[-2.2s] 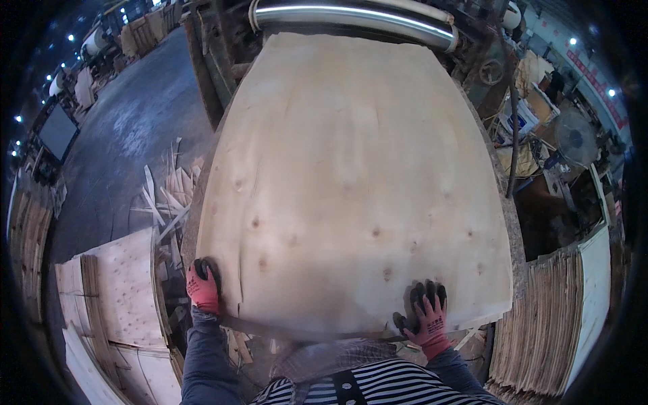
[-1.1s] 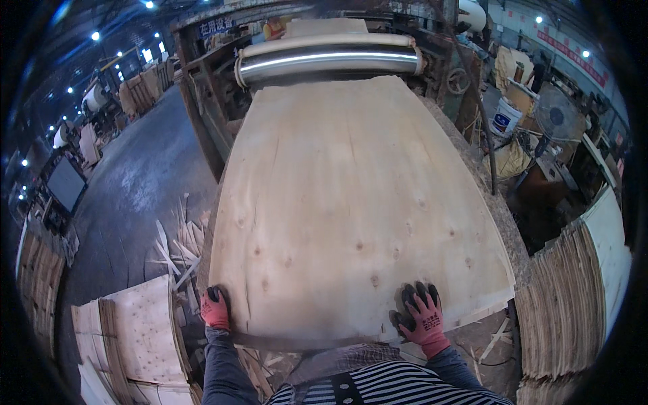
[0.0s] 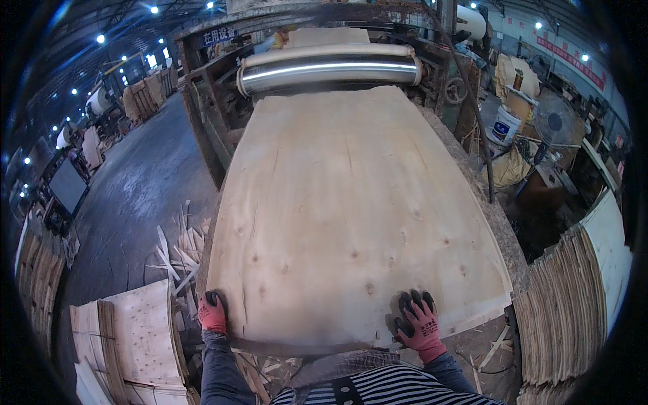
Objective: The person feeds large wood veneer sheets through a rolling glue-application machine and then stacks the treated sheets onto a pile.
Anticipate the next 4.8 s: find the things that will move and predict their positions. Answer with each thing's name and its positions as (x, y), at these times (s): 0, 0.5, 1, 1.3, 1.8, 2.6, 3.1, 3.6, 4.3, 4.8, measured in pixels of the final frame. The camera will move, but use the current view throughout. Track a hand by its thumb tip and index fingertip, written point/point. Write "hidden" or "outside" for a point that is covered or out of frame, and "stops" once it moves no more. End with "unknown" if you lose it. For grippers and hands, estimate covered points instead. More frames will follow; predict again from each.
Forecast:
pale veneer sheet with dark knots: (342, 213) (342, 213) (342, 213) (342, 213) (342, 213) (342, 213) (342, 213) (342, 213) (329, 219) (334, 218)

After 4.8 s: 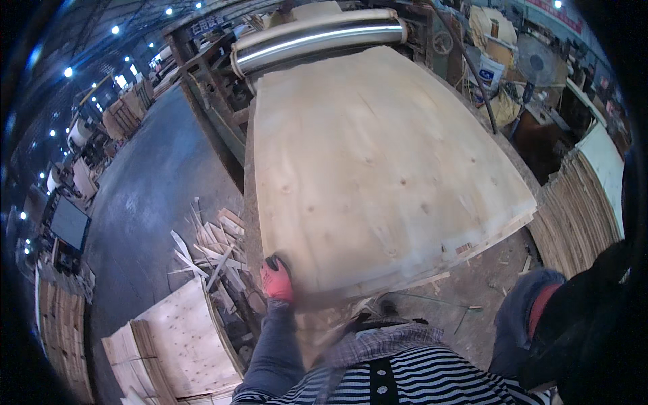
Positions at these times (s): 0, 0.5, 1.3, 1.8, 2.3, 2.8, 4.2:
pale veneer sheet with dark knots: (364, 164) (357, 157) (357, 142) (361, 141) (355, 142) (350, 145) (366, 142)
left hand: (277, 260)/(264, 260) (263, 247)/(268, 236) (284, 268)/(263, 258) (281, 271)/(263, 261) (281, 266)/(263, 256) (283, 264)/(265, 258) (281, 274)/(270, 262)
right hand: (497, 358)/(508, 362) (395, 281)/(400, 243) (405, 242)/(397, 222) (403, 244)/(396, 223) (402, 243)/(397, 220) (411, 235)/(405, 217) (405, 242)/(399, 220)

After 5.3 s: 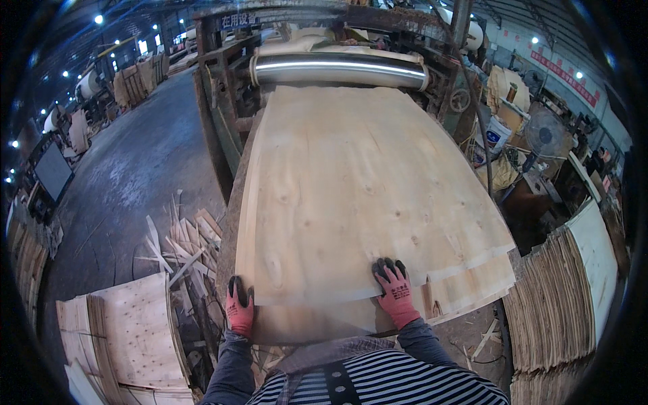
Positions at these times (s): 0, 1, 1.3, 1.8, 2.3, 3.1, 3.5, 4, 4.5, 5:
pale veneer sheet with dark knots: (359, 187) (361, 186) (358, 187) (372, 183) (384, 194) (382, 199) (383, 195) (391, 179) (392, 169) (390, 169)
left hand: (251, 297)/(234, 280) (251, 297)/(234, 280) (249, 297)/(233, 281) (240, 298)/(226, 281) (244, 289)/(233, 274) (237, 290)/(245, 275) (239, 290)/(245, 289) (241, 298)/(244, 291) (269, 315)/(256, 292) (265, 307)/(252, 289)
right hand: (376, 296)/(376, 274) (378, 296)/(376, 274) (376, 297)/(374, 275) (366, 297)/(368, 271) (368, 295)/(371, 269) (372, 289)/(374, 265) (371, 291)/(372, 266) (365, 271)/(366, 242) (358, 265)/(362, 234) (358, 265)/(360, 237)

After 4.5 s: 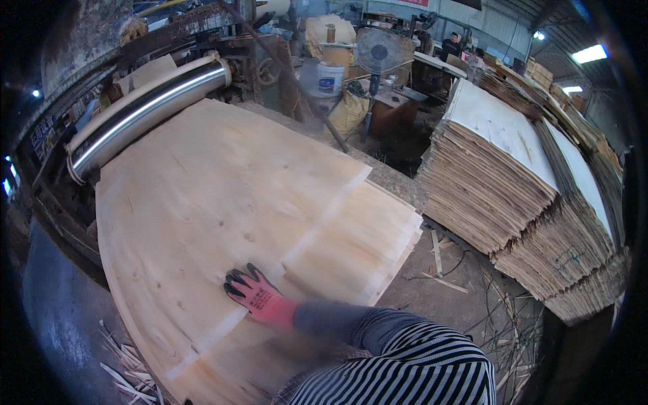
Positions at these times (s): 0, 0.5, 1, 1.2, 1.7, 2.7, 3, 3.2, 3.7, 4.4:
pale veneer sheet with dark knots: (213, 202) (211, 203) (212, 202) (212, 203) (196, 214) (131, 166) (131, 166) (131, 166) hidden hidden
veneer sheet with orange streaks: (314, 278) (314, 278) (314, 278) (314, 278) (314, 278) (193, 273) (176, 315) (183, 316) (157, 294) (117, 196)
veneer sheet with brown streaks and split edge: hidden hidden hidden hidden hidden hidden hidden (142, 404) (142, 404) (136, 347)
left hand: outside/(192, 403) outside/(191, 396) outside/(189, 398) outside/(186, 401) (189, 404)/(189, 396) (195, 404)/(196, 396) outside outside outside outside
right hand: (249, 316)/(228, 288) (249, 314)/(229, 290) (247, 315)/(228, 290) (248, 315)/(229, 289) (250, 311)/(235, 292) (290, 342)/(263, 314) (325, 374)/(300, 340) (341, 343)/(330, 320) (278, 345)/(251, 327) (243, 316)/(226, 285)

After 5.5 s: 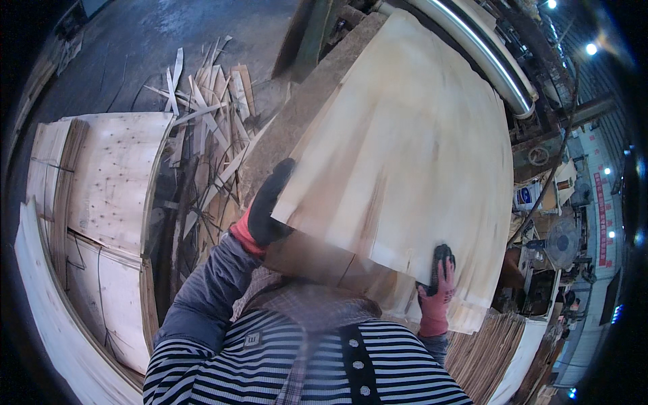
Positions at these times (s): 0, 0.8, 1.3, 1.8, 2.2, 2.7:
veneer sheet with brown streaks and split edge: (405, 157) (475, 158) (485, 95) (519, 73) (519, 73) hidden
veneer sheet with small speckled knots: (334, 268) (334, 268) (334, 268) (438, 166) (459, 188) (447, 126)
left hand: (302, 220)/(293, 171) (314, 190)/(322, 175) (292, 198)/(293, 183) (306, 195)/(311, 171) (323, 258)/(335, 200) (254, 202)/(250, 174)
right hand: (410, 287)/(437, 261) (389, 275)/(418, 251) (417, 155)/(432, 137) (376, 286)/(405, 254) (415, 308)/(435, 291) (406, 224)/(420, 201)

